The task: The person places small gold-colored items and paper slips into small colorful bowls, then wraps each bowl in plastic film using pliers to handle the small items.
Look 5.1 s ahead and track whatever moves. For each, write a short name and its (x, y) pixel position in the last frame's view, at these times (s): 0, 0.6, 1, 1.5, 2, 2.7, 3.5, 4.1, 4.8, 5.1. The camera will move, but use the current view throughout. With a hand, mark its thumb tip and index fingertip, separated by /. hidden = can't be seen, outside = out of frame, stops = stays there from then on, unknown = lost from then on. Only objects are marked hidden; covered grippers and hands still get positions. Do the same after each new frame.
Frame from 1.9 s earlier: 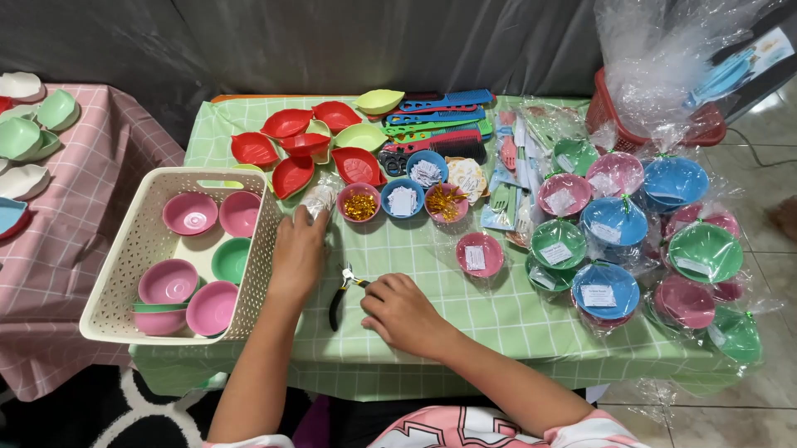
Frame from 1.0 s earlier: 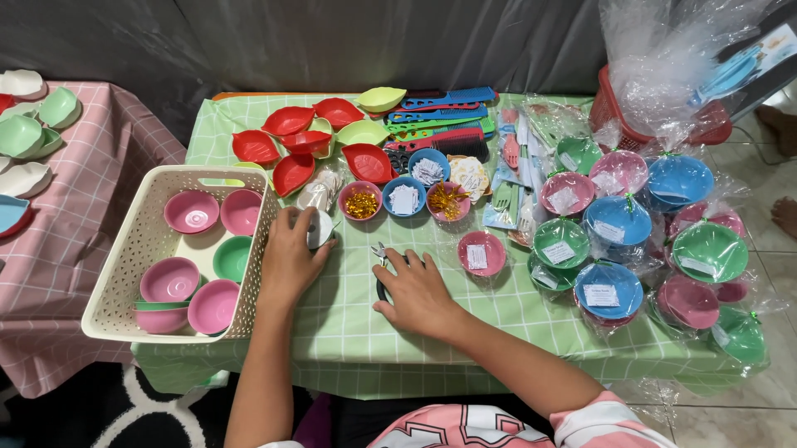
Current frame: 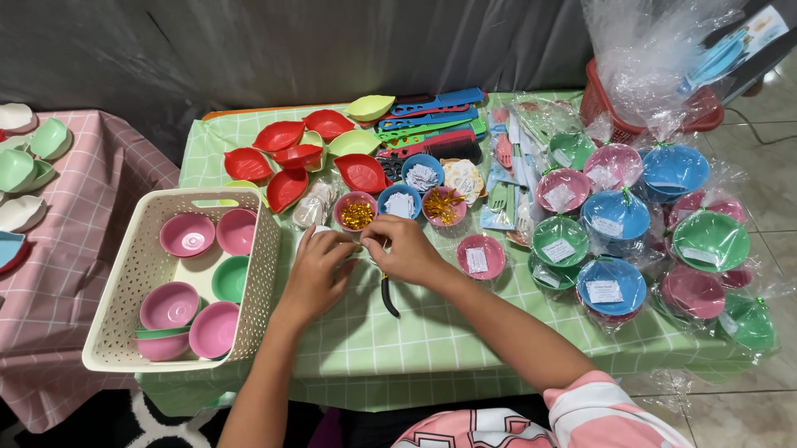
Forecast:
white spool of green twist tie: (318, 236) hidden hidden hidden hidden hidden hidden (336, 241) (304, 243) (304, 243)
black-handled pliers: (387, 285) (387, 285) (388, 269) (397, 244) (387, 250) (387, 249) (386, 251) (383, 256) (373, 272) (366, 259)
left hand: (358, 263)/(359, 252) (356, 248)/(365, 241) (351, 243)/(357, 241) (348, 246)/(353, 240) (347, 247)/(352, 240) (348, 248)/(353, 243) (354, 249)/(359, 246) (357, 250)/(357, 253) (362, 259)/(365, 265) (345, 241)/(350, 243)
right hand: (364, 240)/(363, 241) (392, 231)/(390, 229) (372, 284)/(401, 255) (398, 257)/(395, 244) (377, 262)/(372, 240) (373, 261)/(372, 241) (368, 263)/(380, 255) (364, 260)/(381, 272) (362, 285)/(373, 273) (372, 273)/(371, 258)

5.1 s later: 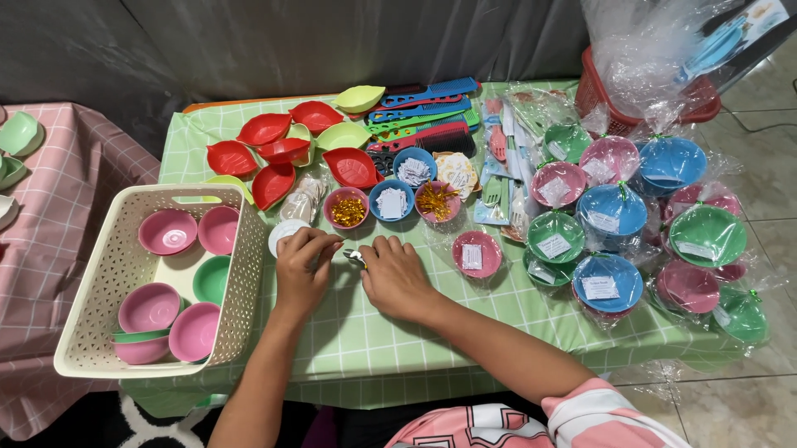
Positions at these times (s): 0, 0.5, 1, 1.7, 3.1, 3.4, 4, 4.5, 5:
pink bowl wrapped in plastic: (476, 255) (476, 255) (476, 252) (437, 219) (421, 248) (420, 245) (423, 258) (433, 256) (423, 243)
left hand: (335, 241)/(340, 242) (333, 239)/(347, 234) (399, 249)/(410, 246) (430, 190)/(442, 183) (423, 216)/(435, 219) (419, 211)/(432, 216) (423, 227)/(439, 230) (423, 215)/(452, 218) (415, 201)/(431, 208)
right hand: (364, 273)/(363, 256) (365, 276)/(362, 262) (456, 270)/(474, 208) (438, 182)/(439, 175) (433, 196)/(426, 190) (428, 200)/(426, 197) (419, 221)/(417, 199) (427, 197)/(426, 209) (428, 203)/(426, 186)

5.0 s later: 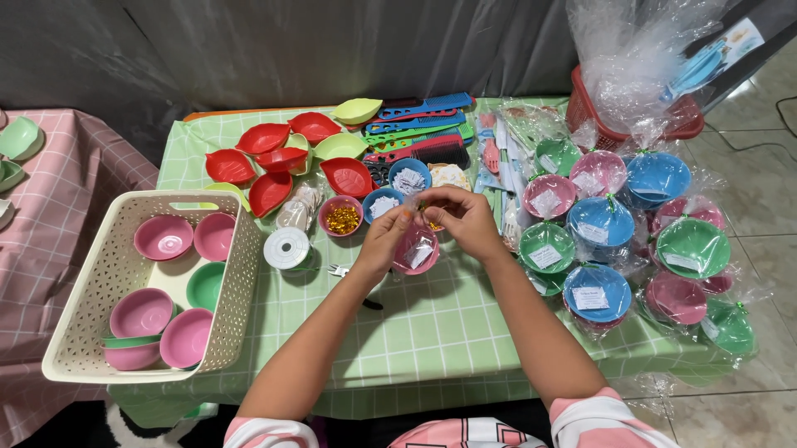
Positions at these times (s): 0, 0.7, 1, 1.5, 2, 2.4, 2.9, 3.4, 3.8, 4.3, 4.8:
pink bowl wrapped in plastic: (416, 250) (409, 244) (406, 245) (404, 255) (409, 252) (412, 265) (405, 258) (417, 249) (421, 246) (426, 248) (418, 228)
left hand: (409, 209)/(425, 215) (405, 208)/(409, 199) (402, 207)/(401, 195) (422, 224)/(397, 205) (398, 206)/(405, 204) (406, 236)/(410, 230) (393, 225)/(398, 230) (401, 215)/(401, 220) (412, 212)/(412, 222) (414, 221)/(417, 232) (426, 223)/(426, 218)
right hand: (421, 210)/(419, 194) (413, 211)/(420, 192) (413, 209)/(412, 194) (406, 242)/(406, 218) (418, 233)/(421, 220) (407, 241)/(409, 238) (409, 231)/(405, 230) (410, 222)/(410, 218) (417, 211)/(421, 212) (419, 215)/(424, 208) (426, 202)/(430, 194)

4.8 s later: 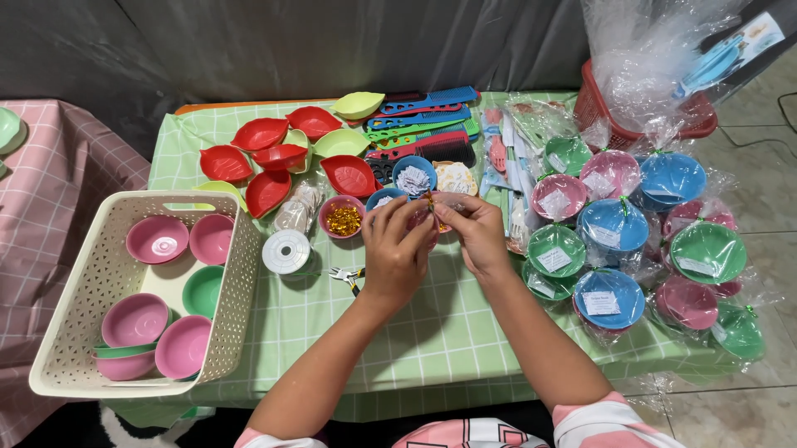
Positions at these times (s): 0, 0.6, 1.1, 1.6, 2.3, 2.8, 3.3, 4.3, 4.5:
pink bowl wrapped in plastic: (423, 230) (416, 233) (437, 244) (612, 84) (581, 133) stops
clear plastic bag: hidden hidden hidden hidden hidden (649, 81) (556, 36) (426, 252) (422, 257)
left hand: (433, 227)/(434, 222) (414, 218)/(410, 201) (416, 219)/(416, 208) (405, 212)/(408, 210) (402, 211)/(406, 208) (403, 213)/(405, 210) (408, 212)/(412, 207) (394, 204)/(389, 182) (407, 217)/(404, 196)
right hand: (433, 205)/(437, 197) (427, 208)/(431, 194) (442, 220)/(439, 207) (640, 69)/(647, 67) (673, 62)/(657, 63) (664, 88)/(660, 91) (570, 35)/(583, 1) (407, 209)/(403, 193) (412, 211)/(418, 210)

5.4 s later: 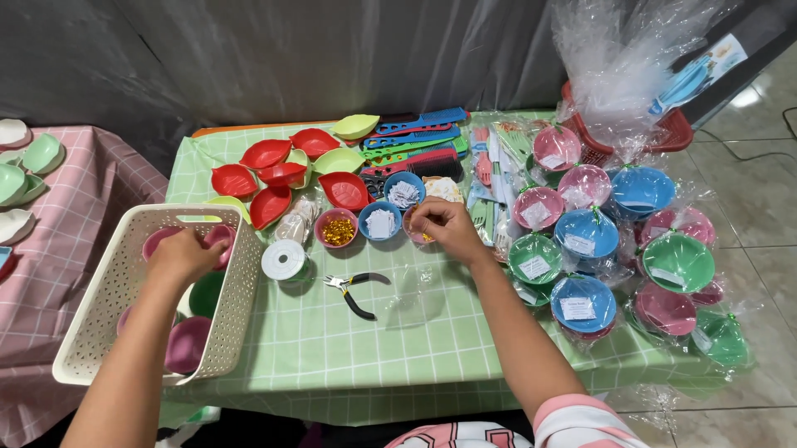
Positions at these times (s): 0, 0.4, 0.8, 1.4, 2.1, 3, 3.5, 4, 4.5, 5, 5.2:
clear plastic bag: (417, 280) (417, 271) (429, 286) (415, 256) (424, 267) (433, 267) (423, 256) (425, 255) (433, 253) (430, 259) (424, 264)
pink bowl: (219, 245) (209, 253) (299, 230) (400, 193) (393, 191) (406, 205) (402, 204) (413, 201) (423, 195) (413, 208) (403, 217)
left hand: (226, 239)/(204, 255) (191, 254)/(190, 247) (272, 231)/(284, 195) (391, 209)/(380, 176) (380, 206)/(379, 183) (394, 218)/(391, 192) (397, 220)/(390, 188) (370, 212)/(376, 204) (375, 216)/(378, 211) (368, 206)/(378, 202) (372, 207)/(378, 194)
right hand: (410, 221)/(411, 227) (406, 219)/(408, 227) (406, 221)/(410, 234) (413, 208)/(416, 215) (419, 215)/(420, 228) (415, 206)/(424, 173) (413, 204)/(408, 176) (427, 193)/(423, 174) (441, 189)/(439, 172) (427, 199)/(424, 183) (411, 207)/(407, 192)

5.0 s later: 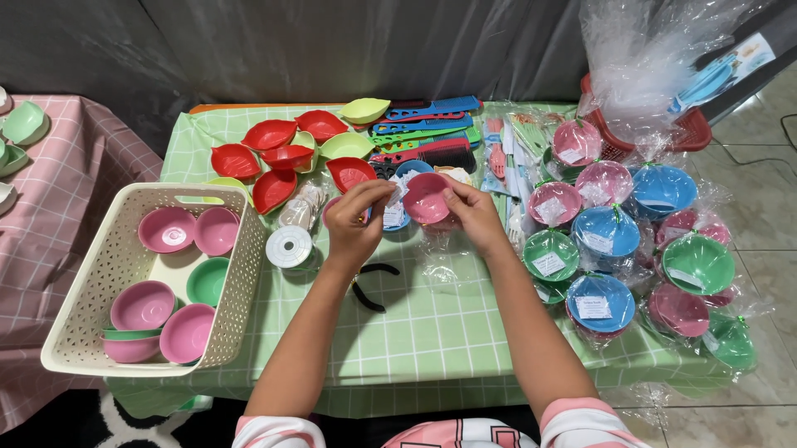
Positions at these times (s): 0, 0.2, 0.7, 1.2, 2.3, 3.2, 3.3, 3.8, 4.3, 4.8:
clear plastic bag: (443, 253) (438, 257) (432, 262) (431, 263) (421, 260) (446, 256) (445, 256) (438, 268) (406, 257) (413, 229)
pink bowl: (428, 199) (418, 207) (413, 213) (410, 208) (416, 201) (426, 211) (428, 217) (425, 228) (406, 245) (412, 232)
white paper slip: (397, 187) (401, 194) (411, 213) (410, 209) (419, 205) (424, 216) (425, 221) (428, 233) (404, 246) (408, 231)
left hand: (385, 195)/(397, 191) (388, 196)/(396, 182) (398, 206)/(405, 201) (397, 205)/(406, 194) (397, 197)/(398, 182) (408, 204)/(399, 203) (412, 212)/(400, 214) (409, 208)/(397, 212) (402, 199)/(388, 204) (403, 196)/(396, 186)
right hand: (443, 190)/(440, 173) (428, 198)/(423, 181) (416, 209)/(410, 190) (415, 208)/(409, 188) (427, 216)/(426, 168) (445, 191)/(439, 183) (444, 194)/(441, 192) (448, 195)/(446, 203) (417, 229)/(416, 214) (417, 209)/(422, 204)

